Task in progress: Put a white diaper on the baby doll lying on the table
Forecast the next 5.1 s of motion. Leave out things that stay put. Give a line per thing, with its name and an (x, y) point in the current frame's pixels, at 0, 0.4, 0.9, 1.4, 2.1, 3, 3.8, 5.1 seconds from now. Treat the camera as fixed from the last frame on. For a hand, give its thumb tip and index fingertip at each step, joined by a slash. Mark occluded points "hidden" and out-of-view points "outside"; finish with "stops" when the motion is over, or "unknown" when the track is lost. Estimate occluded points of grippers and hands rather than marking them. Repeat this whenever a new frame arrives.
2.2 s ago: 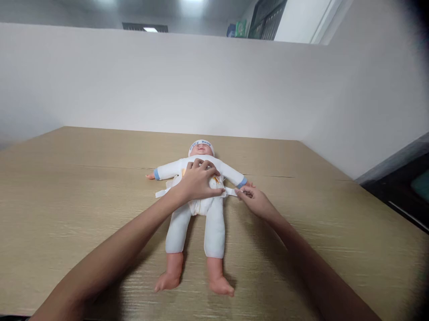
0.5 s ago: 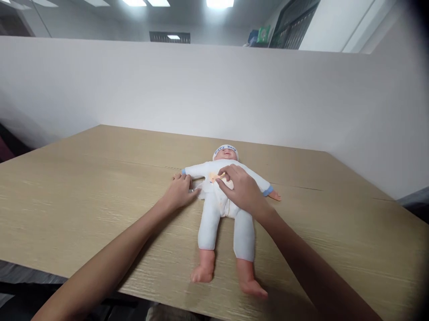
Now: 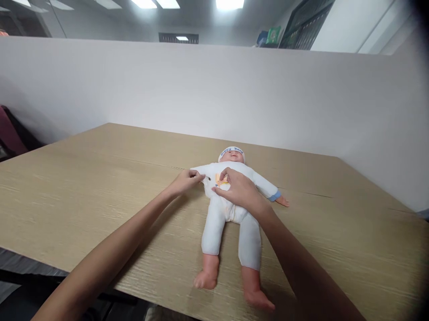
white diaper with orange print: (228, 198) (234, 198) (233, 199) (246, 207) (244, 206) (244, 207) (245, 209) (244, 213)
left hand: (207, 174)/(195, 183) (225, 168)/(221, 182) (222, 175)/(217, 178) (229, 213)/(228, 213) (232, 218)/(217, 218) (229, 217)/(226, 214) (227, 211)/(213, 204) (229, 213)/(229, 209)
right hand: (216, 187)/(222, 180) (220, 178)/(221, 172) (227, 177)/(223, 171) (232, 215)/(232, 212) (238, 221)/(241, 227) (238, 228)/(239, 222) (244, 216)/(254, 211) (242, 218)/(244, 215)

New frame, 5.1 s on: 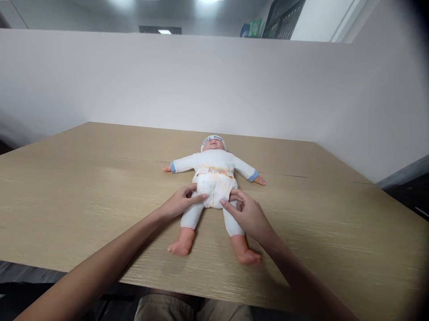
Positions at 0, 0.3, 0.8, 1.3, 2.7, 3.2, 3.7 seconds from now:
baby doll in white outfit: (214, 179) (214, 179) (214, 179) (214, 179) outside outside outside
left hand: (210, 195)/(211, 193) (210, 194)/(211, 191) (206, 188)/(207, 192) (203, 192)/(203, 188) outside outside outside
right hand: (222, 199)/(225, 197) (221, 198)/(221, 201) (222, 194)/(229, 201) (228, 197)/(229, 196) (295, 285)/(268, 249) outside outside

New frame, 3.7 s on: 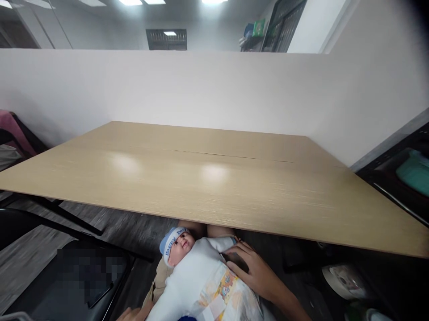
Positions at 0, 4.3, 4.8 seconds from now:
left hand: (184, 273)/(188, 245) outside/(241, 303) outside/(241, 300)

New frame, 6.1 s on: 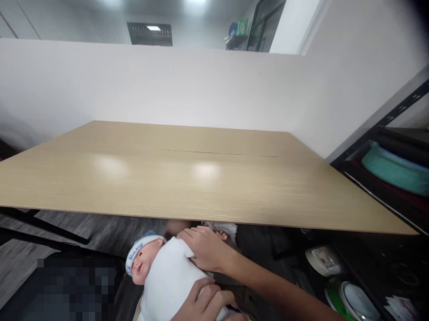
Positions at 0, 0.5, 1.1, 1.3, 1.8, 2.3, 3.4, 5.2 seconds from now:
baby doll in white outfit: (188, 290) (211, 295) (219, 229) (218, 227) (214, 198) (214, 165) (212, 148) (210, 147)
left hand: (234, 314)/(239, 305) (150, 255)/(137, 235) (187, 208)/(183, 196) (183, 210)/(176, 199) (184, 186)/(175, 182) (191, 157)/(182, 157) (185, 148)/(182, 141) (217, 254)/(214, 243)
right hand: (188, 254)/(181, 243) (230, 230)/(228, 208) (248, 203)/(244, 198) (249, 206)/(249, 201) (241, 187)/(244, 186) (234, 159)/(236, 158) (233, 150)/(238, 142) unknown

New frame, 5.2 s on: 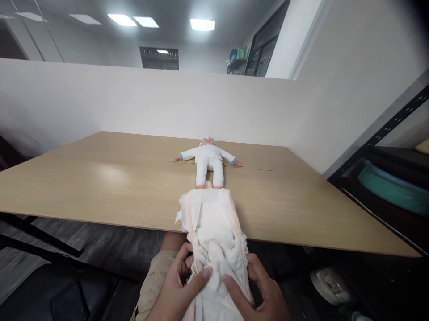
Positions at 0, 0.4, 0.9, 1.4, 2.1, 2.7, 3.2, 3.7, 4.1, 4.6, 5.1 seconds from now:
baby doll in white outfit: (209, 160) (209, 160) (209, 160) (209, 160) (209, 158) (205, 145) (203, 142) (206, 143) (209, 151) stops
white diaper with orange print: (214, 254) (210, 255) (210, 246) (209, 220) (210, 215) (208, 201) (207, 186) (205, 173) stops
left hand: (209, 268)/(207, 257) (206, 246)/(203, 246) (207, 243)/(204, 244) (186, 201)/(189, 196) (212, 192)/(223, 188) (220, 155)/(225, 149) (218, 144)/(220, 140) (218, 159)/(222, 151) (212, 175)/(221, 169) (182, 185)/(199, 180) (186, 184)/(199, 182)

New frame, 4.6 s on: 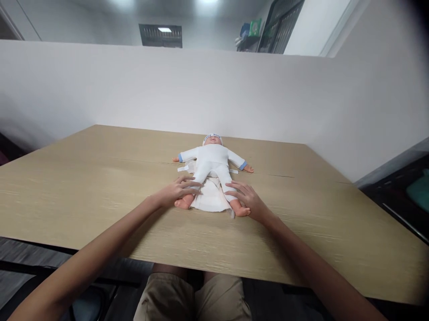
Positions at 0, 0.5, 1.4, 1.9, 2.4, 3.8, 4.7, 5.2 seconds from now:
white diaper with orange print: (211, 192) (211, 192) (212, 172) (214, 163) (213, 168) (214, 174) stops
left hand: (181, 197)/(201, 193) (186, 197)/(202, 195) (202, 169)/(203, 173) unknown
right hand: (240, 201)/(226, 194) (242, 197)/(226, 195) (231, 175)/(230, 182) (224, 155)/(221, 160) (227, 164)/(226, 167) (235, 178)/(241, 181) (228, 164)/(233, 170) (227, 175)/(223, 165)

